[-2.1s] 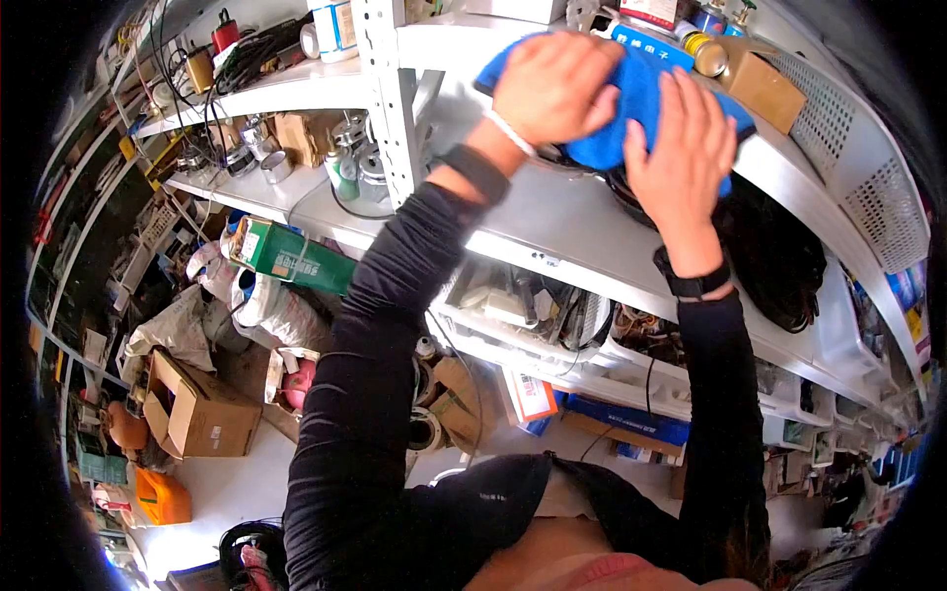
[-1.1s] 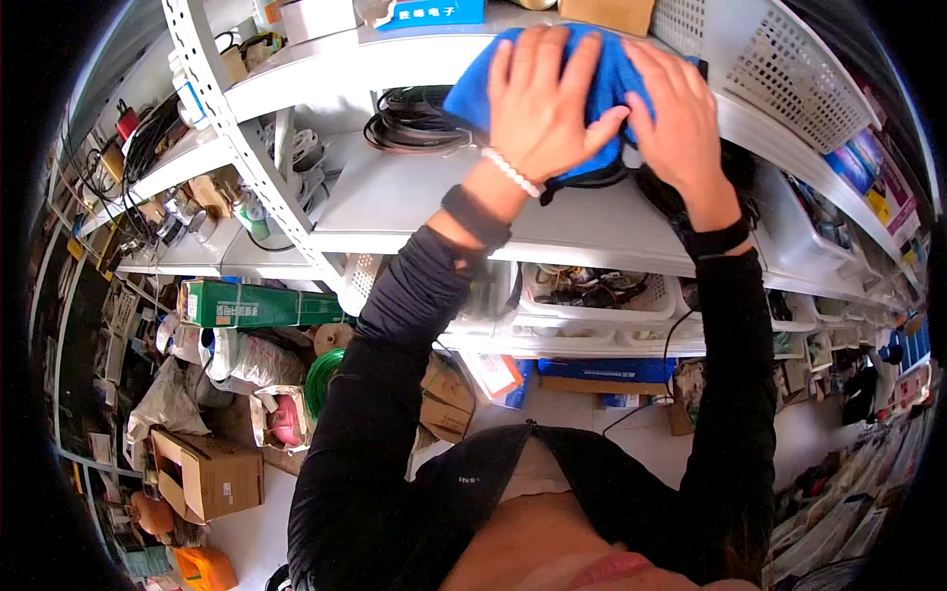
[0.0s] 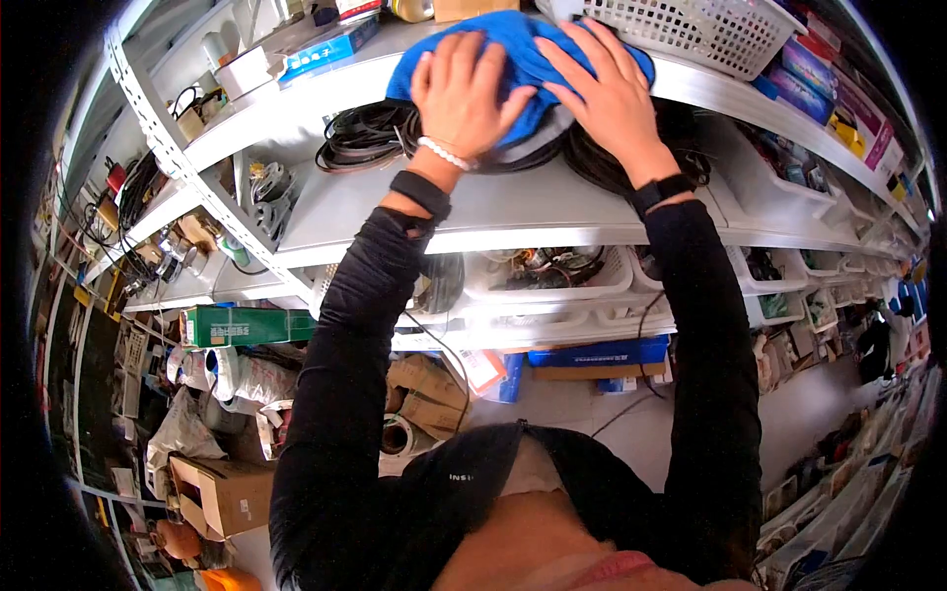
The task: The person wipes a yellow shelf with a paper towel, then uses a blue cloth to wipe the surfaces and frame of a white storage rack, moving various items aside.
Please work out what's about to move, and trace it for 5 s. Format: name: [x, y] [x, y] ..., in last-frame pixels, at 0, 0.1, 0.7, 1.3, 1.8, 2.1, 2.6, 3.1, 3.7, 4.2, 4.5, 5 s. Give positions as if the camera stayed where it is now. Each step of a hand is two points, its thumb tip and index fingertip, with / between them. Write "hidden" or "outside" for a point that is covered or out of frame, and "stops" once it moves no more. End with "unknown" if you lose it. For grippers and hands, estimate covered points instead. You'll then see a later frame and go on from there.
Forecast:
blue cleaning cloth: [518, 66] [550, 69] [671, 82] [542, 61] [701, 85] [733, 96] [818, 138] [841, 154] [770, 131] [602, 89] [450, 84] [280, 121]
left hand: [534, 87]/[500, 45] [563, 93]/[537, 49] [639, 97]/[678, 77] [486, 94]/[498, 45] [665, 103]/[692, 74] [703, 111]/[717, 75] [803, 149]/[827, 138] [833, 167]/[853, 163] [747, 140]/[773, 127] [565, 109]/[601, 73] [423, 113]/[444, 66] [255, 156]/[260, 117]
right hand: [556, 82]/[539, 44] [587, 91]/[575, 52] [686, 107]/[724, 70] [591, 75]/[557, 54] [728, 114]/[728, 89] [758, 124]/[761, 102] [822, 166]/[840, 144] [838, 173]/[860, 164] [767, 160]/[788, 133] [633, 126]/[628, 88] [504, 113]/[474, 75] [316, 140]/[275, 131]

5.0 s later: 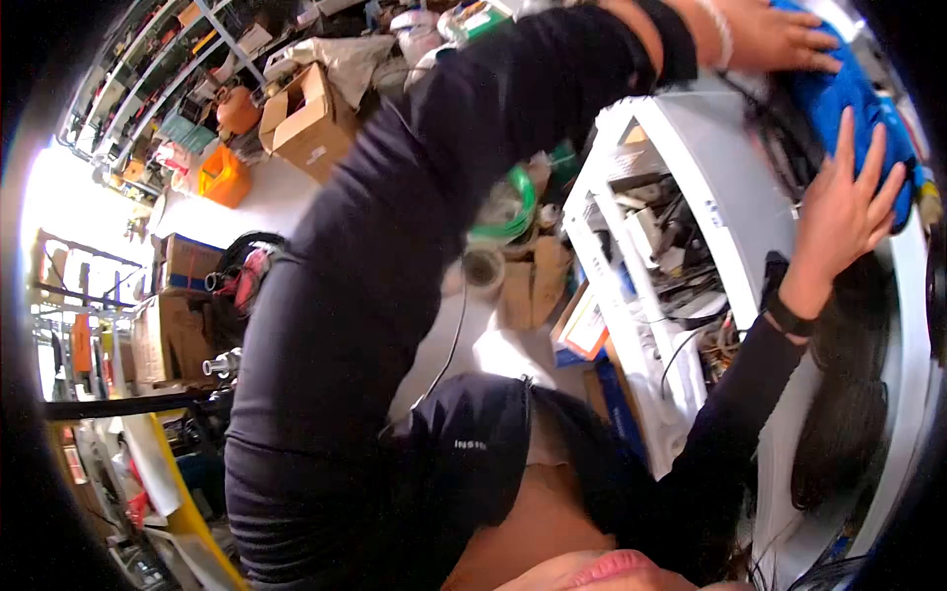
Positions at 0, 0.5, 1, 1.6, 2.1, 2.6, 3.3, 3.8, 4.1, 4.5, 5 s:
blue cleaning cloth: [843, 103] outside outside outside outside outside [672, 9] [619, 122] [614, 81] [622, 56] outside
left hand: [788, 64]/[831, 67] outside outside unknown
right hand: [836, 156]/[841, 107] [757, 43]/outside outside unknown

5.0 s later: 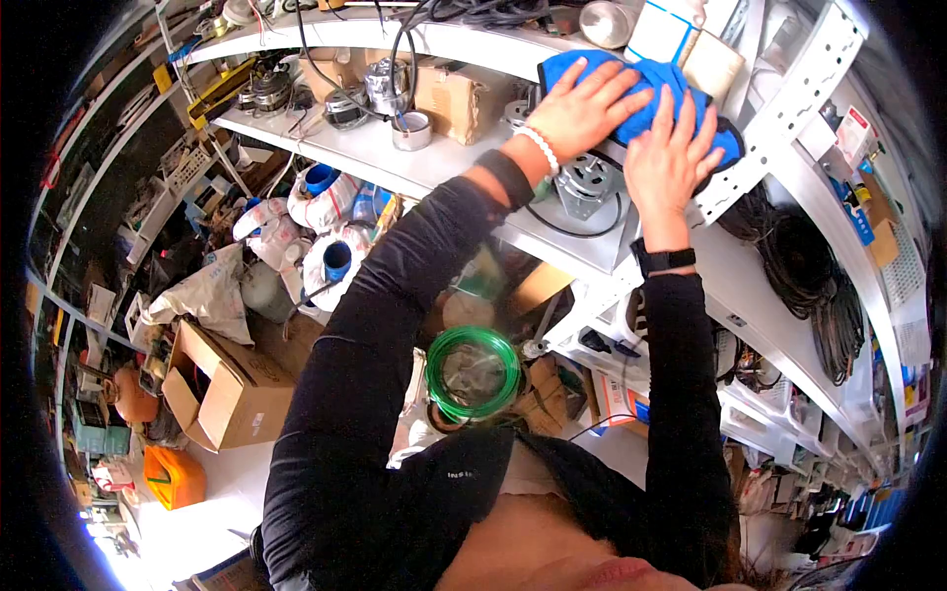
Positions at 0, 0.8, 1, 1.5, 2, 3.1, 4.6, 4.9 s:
blue cleaning cloth: [644, 106] [630, 96] [655, 130] [580, 262] [519, 218] [561, 240] [564, 353] [425, 312]
left hand: [617, 117]/[646, 93] [624, 101]/[641, 74] [636, 107]/[655, 82] [571, 274]/[582, 254] [523, 241]/[510, 209] [556, 253]/[551, 227] [546, 358]/[552, 344] [409, 325]/[403, 308]
right hand: [642, 136]/[664, 88] [657, 106]/[666, 79] [683, 136]/[687, 108] [589, 279]/[590, 253] [524, 236]/[524, 209] [571, 246]/[584, 233] [579, 370]/[573, 345] [446, 318]/[436, 287]

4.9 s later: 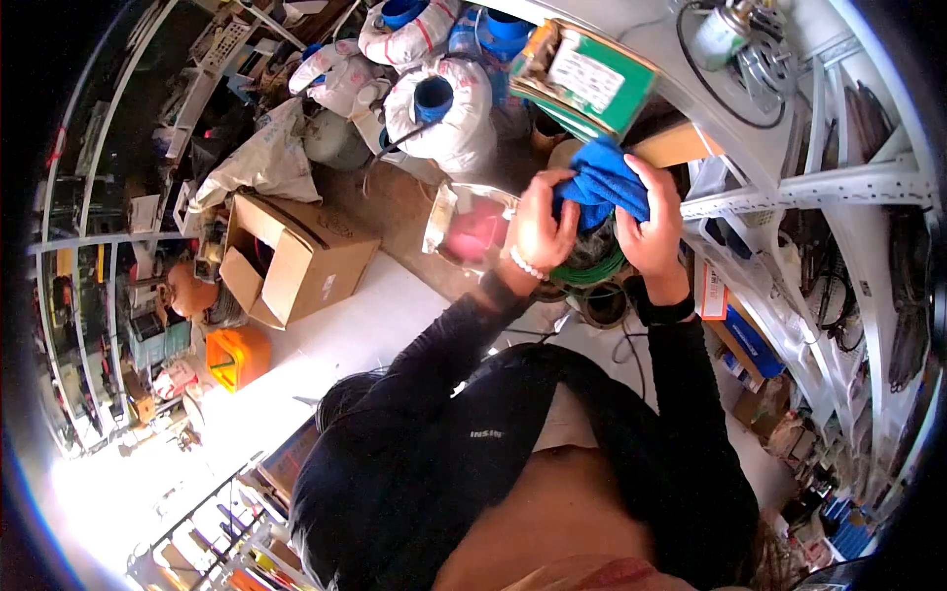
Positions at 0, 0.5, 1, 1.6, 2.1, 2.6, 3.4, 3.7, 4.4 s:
blue cleaning cloth: [601, 183] [582, 70] [575, 57] [568, 38] [562, 66] [526, 108] [579, 23] [562, 84] [561, 99]
left hand: [571, 196]/[567, 173] [562, 105]/[575, 60] [539, 57]/[587, 36] [526, 62]/[566, 39] [517, 69]/[560, 57] [471, 94]/[508, 83] [497, 3]/outside [511, 89]/[526, 73] [547, 100]/[565, 78]
right hand: [628, 197]/[629, 155] [590, 94]/[596, 55] [600, 83]/[615, 54] [603, 72]/[598, 38] [600, 107]/[591, 74] [560, 158]/[564, 132] [631, 71]/[641, 38] [626, 116]/[651, 104] [578, 108]/[600, 83]

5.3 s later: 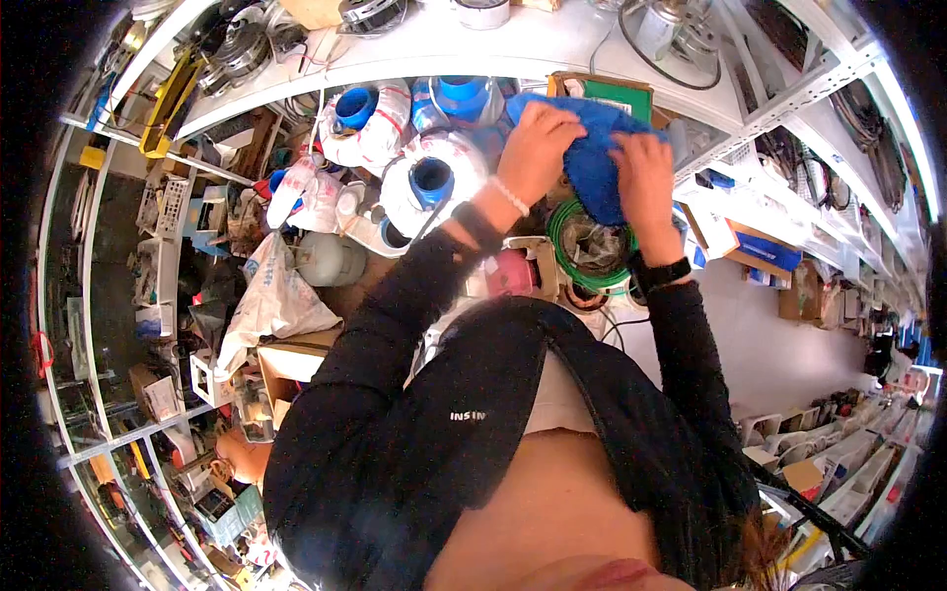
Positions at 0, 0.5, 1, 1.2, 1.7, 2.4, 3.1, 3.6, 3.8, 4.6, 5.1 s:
blue cleaning cloth: [592, 145] [586, 132] [581, 154] [592, 101] [581, 121] [605, 136] [599, 116] [586, 132] [512, 126] [442, 44] [542, 40]
left hand: [563, 145]/[584, 129] [570, 156]/[574, 138] [560, 175]/[564, 163] [579, 120]/[594, 99] [565, 143]/[581, 116] [586, 168]/[613, 139] [573, 138]/[608, 110] [564, 171]/[582, 154] [476, 135]/[488, 123] [444, 68]/[435, 29] [511, 76]/[514, 36]
right hand: [614, 155]/[615, 135] [607, 157]/[610, 135] [594, 179]/[592, 159] [618, 109]/[617, 88] [606, 128]/[594, 107] [645, 162]/[639, 126] [644, 138]/[636, 110] [629, 159]/[622, 137] [545, 159]/[525, 130] [455, 48]/[457, 24] [551, 61]/[570, 44]

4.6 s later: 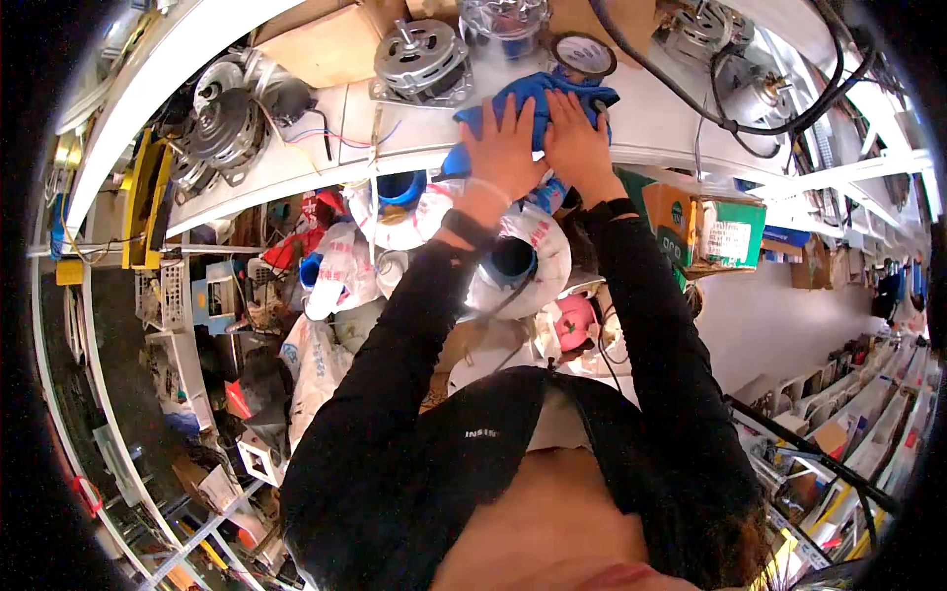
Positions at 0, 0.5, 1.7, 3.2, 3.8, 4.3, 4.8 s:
blue cleaning cloth: [536, 121] [637, 110] [482, 105] [321, 160] [325, 148] [317, 170] [292, 172]
left hand: [544, 156]/[527, 102] [624, 171]/[625, 119] [506, 153]/[459, 107] [311, 210]/[299, 175] [312, 186]/[302, 149] [320, 209]/[296, 164] [289, 199]/[274, 173]
right hand: [551, 127]/[549, 92] [635, 126]/[648, 101] [501, 115]/[498, 83] [362, 163]/[337, 137] [325, 143]/[340, 111] [320, 183]/[324, 154] [296, 169]/[283, 155]

